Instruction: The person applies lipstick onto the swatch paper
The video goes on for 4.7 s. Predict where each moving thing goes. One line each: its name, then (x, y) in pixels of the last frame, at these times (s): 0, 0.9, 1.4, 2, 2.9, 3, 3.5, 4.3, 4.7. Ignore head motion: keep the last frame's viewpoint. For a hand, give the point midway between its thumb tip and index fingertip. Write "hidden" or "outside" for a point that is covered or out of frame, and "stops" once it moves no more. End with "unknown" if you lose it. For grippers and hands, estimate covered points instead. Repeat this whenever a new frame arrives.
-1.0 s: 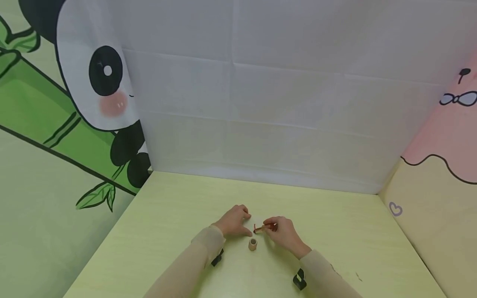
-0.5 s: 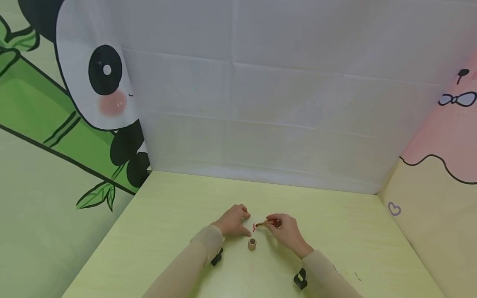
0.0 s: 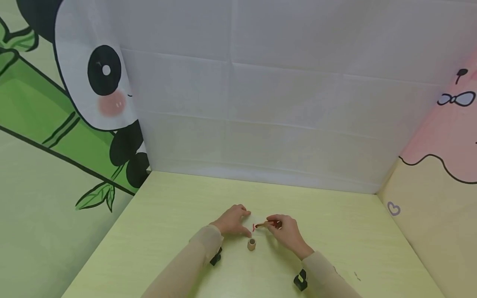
gold lipstick tube: (268, 223) (271, 221) (271, 220) (271, 217) (271, 214) (270, 213) (270, 215) stops
left hand: (244, 223) (244, 216) (247, 215) (247, 213) (260, 209) stops
right hand: (259, 222) (264, 220) (265, 220) (266, 217) (267, 215) (266, 215) (266, 216) stops

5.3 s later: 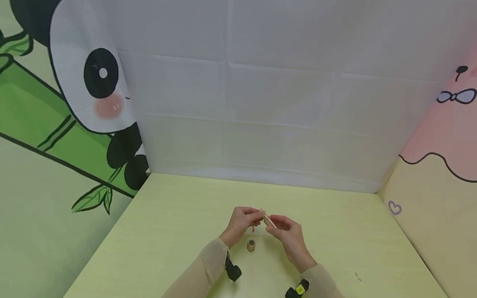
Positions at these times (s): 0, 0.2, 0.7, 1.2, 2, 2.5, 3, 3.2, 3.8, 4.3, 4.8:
gold lipstick cap: (250, 245) (250, 245) (250, 245) (250, 245) (250, 245) (250, 245) (250, 245) (250, 247) (250, 245) (249, 240) (250, 234)
left hand: (257, 212) (257, 212) (256, 211) (255, 213) (253, 214) (252, 217) (248, 232) (247, 239) (246, 246) (246, 243) (246, 237)

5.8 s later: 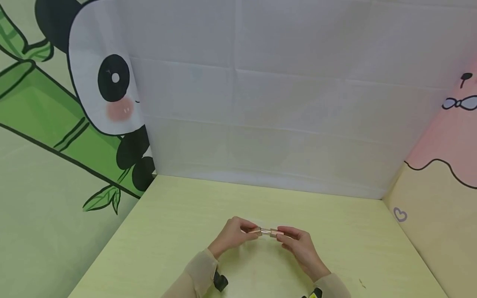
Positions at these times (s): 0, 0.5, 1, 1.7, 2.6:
gold lipstick cap: (256, 232) (257, 232) (260, 234) (263, 233) (268, 236)
left hand: (252, 232) (253, 232) (255, 234) (258, 232) (265, 238)
right hand: (270, 230) (269, 231) (266, 232) (264, 236) (259, 245)

